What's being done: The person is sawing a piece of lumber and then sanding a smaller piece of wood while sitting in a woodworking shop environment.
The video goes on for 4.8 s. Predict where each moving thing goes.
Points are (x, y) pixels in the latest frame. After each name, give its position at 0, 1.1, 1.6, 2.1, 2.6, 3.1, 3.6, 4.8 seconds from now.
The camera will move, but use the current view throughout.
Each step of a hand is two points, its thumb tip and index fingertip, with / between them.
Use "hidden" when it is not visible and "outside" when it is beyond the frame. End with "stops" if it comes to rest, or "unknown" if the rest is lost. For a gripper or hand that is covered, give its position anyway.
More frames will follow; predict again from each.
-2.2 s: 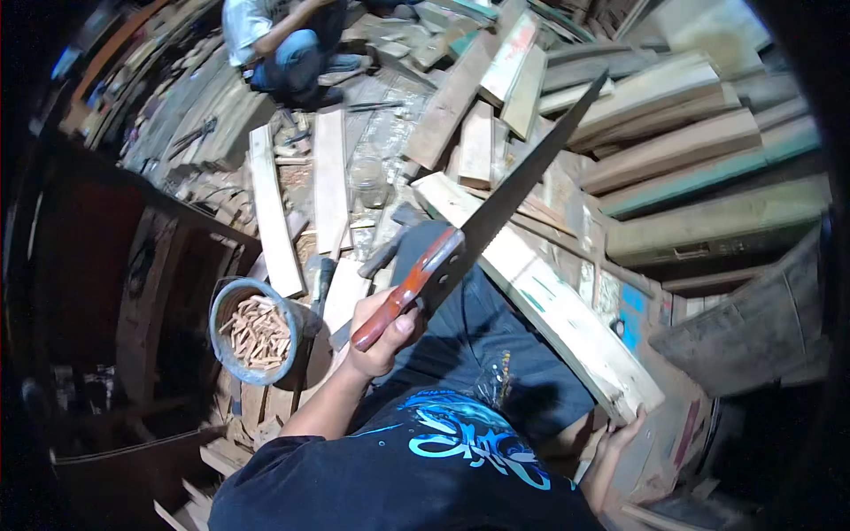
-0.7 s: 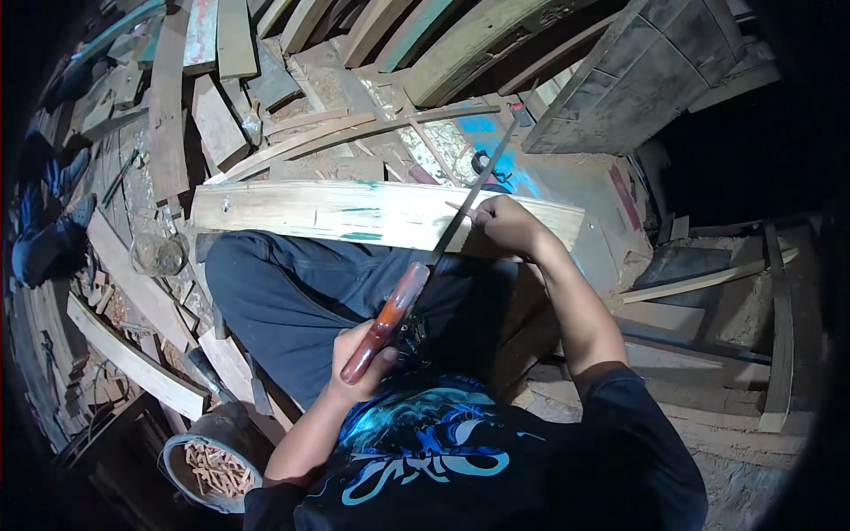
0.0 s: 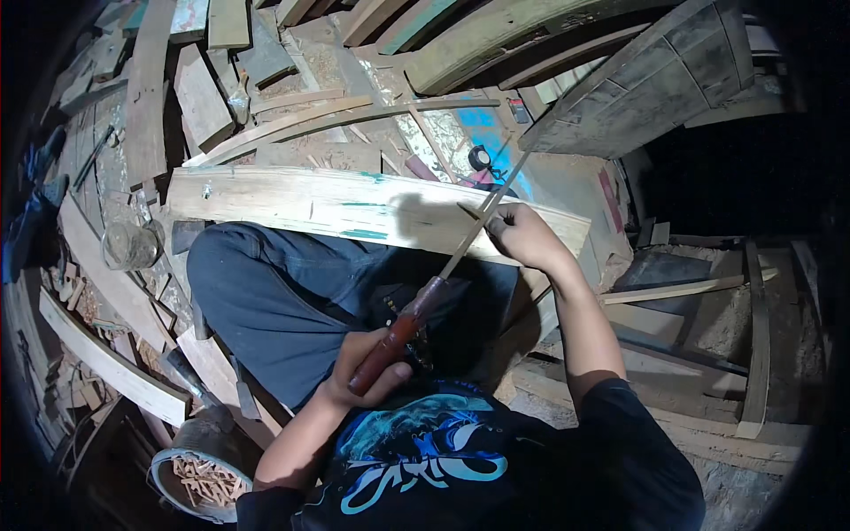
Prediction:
hand saw with red-brown handle: (452, 265) (465, 250) (467, 243) (463, 248) (460, 248) (446, 260) (443, 266) (468, 235)
left hand: (410, 371)/(411, 344) (426, 353)/(426, 335) (433, 340)/(430, 326) (427, 338)/(422, 329) (421, 339)/(420, 327) (408, 347)/(412, 326) (405, 359)/(405, 344) (433, 323)/(431, 316)

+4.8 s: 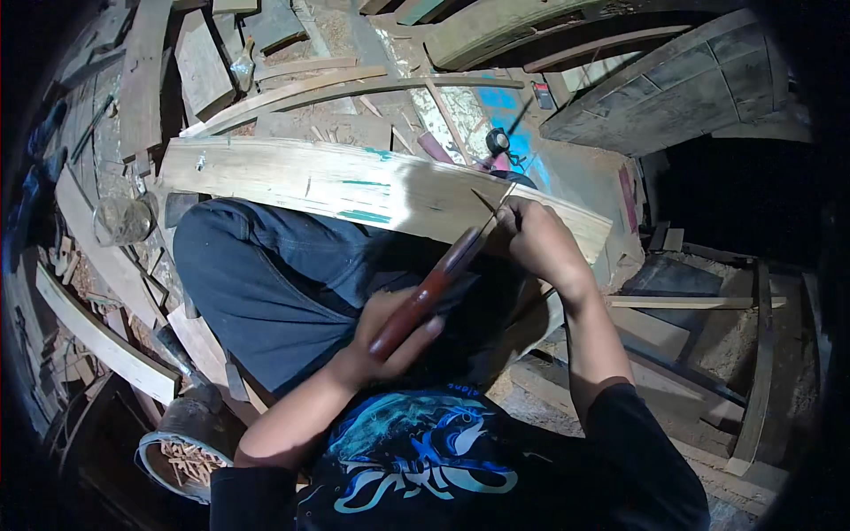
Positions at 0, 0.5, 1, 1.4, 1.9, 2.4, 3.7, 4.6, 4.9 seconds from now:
hand saw with red-brown handle: (481, 231) (488, 225) (491, 220) (490, 218) (458, 237) (470, 230) (449, 264) (478, 201) (442, 262)
left hand: (433, 327)/(433, 317) (441, 322)/(445, 306) (439, 309)/(437, 301) (437, 313)/(436, 304) (381, 359)/(376, 357) (407, 348)/(390, 347) (378, 381)/(372, 371) (414, 314)/(399, 314) (378, 383)/(374, 359)
right hand: (507, 214)/(514, 222) (502, 209)/(510, 225) (510, 224)/(523, 219) (508, 230)/(512, 221) (500, 238)/(507, 227) (492, 227)/(501, 228) (491, 230)/(498, 230) (490, 221)/(498, 218) (497, 226)/(503, 229)

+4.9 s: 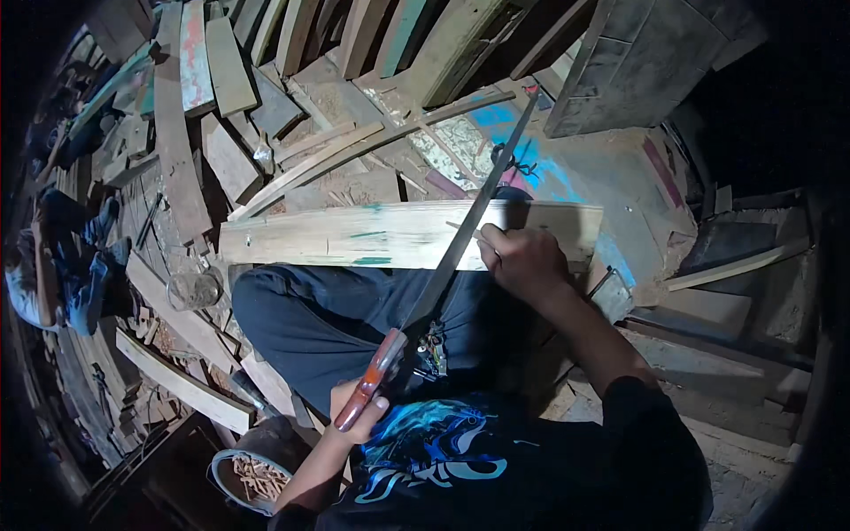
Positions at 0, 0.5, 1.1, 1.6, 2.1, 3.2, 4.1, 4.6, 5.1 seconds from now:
hand saw with red-brown handle: (436, 285) (440, 276) (433, 284) (447, 247) (434, 270) (434, 282) (450, 246) (449, 243) (447, 257)
small pointed wooden peg: (471, 234) (471, 232) (470, 231) (470, 229) (484, 216) (469, 232) (468, 246) (466, 244) (460, 243)
left hand: (389, 395)/(389, 377) (389, 391)/(386, 379) (379, 395)/(377, 380) (400, 355)/(391, 355) (371, 379)/(360, 380) (380, 391)/(376, 378) (407, 347)/(393, 348) (403, 346)/(391, 349) (403, 356)/(389, 354)
right hand: (486, 241)/(494, 242) (493, 247)/(493, 241) (485, 242)/(492, 240) (485, 241)/(494, 241) (488, 231)/(499, 232) (481, 244)/(490, 243) (477, 251)/(487, 250) stops

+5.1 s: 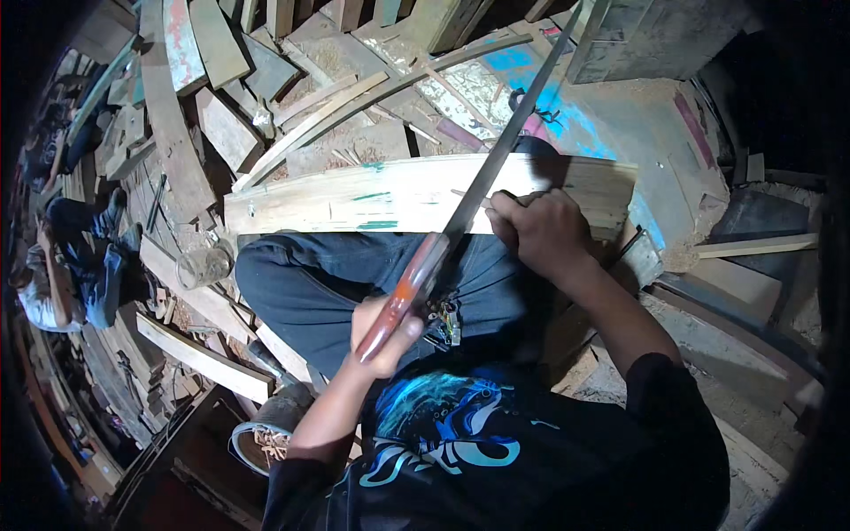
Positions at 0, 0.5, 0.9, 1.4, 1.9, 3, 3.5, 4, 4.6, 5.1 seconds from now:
hand saw with red-brown handle: (462, 216) (454, 249) (429, 198) (282, 201) (367, 208) (455, 221) (460, 212) (459, 229) (454, 229) (449, 230)
small pointed wooden peg: (478, 200) (482, 196) (487, 195) (491, 185) (488, 190) (494, 191) (490, 190) (487, 188) (487, 192) (492, 194)
left hand: (413, 329)/(398, 325) (409, 357)/(403, 347) (371, 342)/(369, 329) (285, 369)/(277, 322) (344, 355)/(340, 352) (406, 342)/(392, 345) (417, 336)/(398, 340) (411, 352)/(395, 348) (407, 352)/(392, 353) (394, 355)/(383, 360)
right hand: (494, 212)/(505, 209) (500, 210)/(514, 207) (491, 205)/(503, 199) (506, 200)/(511, 181) (506, 198)/(512, 192) (500, 203)/(516, 199) (503, 204)/(512, 195) (505, 205)/(516, 197) (501, 202)/(506, 196) (498, 203)/(502, 195)

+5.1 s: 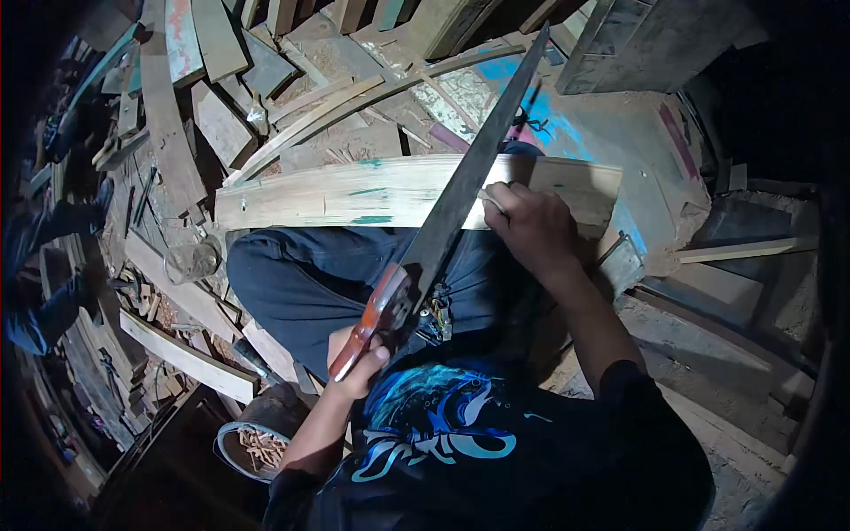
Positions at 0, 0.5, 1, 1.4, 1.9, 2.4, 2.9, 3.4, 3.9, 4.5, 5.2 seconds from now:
hand saw with red-brown handle: (441, 228) (444, 231) (443, 217) (437, 232) (447, 217) (445, 209) (444, 203) (450, 199) (452, 196) (454, 193) (447, 227)
left hand: (387, 349)/(375, 355) (394, 352)/(383, 353) (391, 340)/(384, 348) (387, 349)/(383, 357) (391, 338)/(378, 343) (391, 329)/(381, 337) (389, 320)/(379, 328) (394, 313)/(384, 325) (397, 312)/(386, 323) (396, 313)/(390, 322) (391, 347)/(383, 354)

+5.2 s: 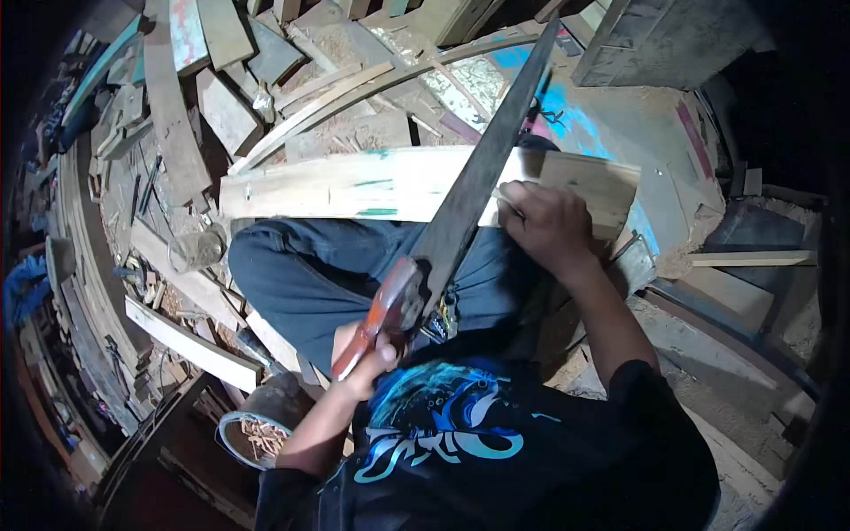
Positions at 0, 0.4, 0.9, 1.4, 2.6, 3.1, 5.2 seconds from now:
hand saw with red-brown handle: (453, 223) (453, 226) (456, 228) (273, 173) (173, 350) (180, 312) (462, 216)
small pointed wooden peg: (498, 195) (495, 198) (499, 195) (494, 179) (461, 201) (481, 188) (500, 177)
left hand: (392, 346)/(384, 351) (399, 347)/(389, 355) (398, 349)/(385, 358) (267, 351)/(272, 333) (198, 389)/(189, 382) (216, 390)/(216, 383) (423, 340)/(426, 331)
right hand: (501, 209)/(503, 195) (501, 207)/(505, 197) (503, 206)/(509, 197) (505, 195)/(510, 181) (475, 215)/(473, 196) (499, 201)/(496, 186) (528, 191)/(524, 180)

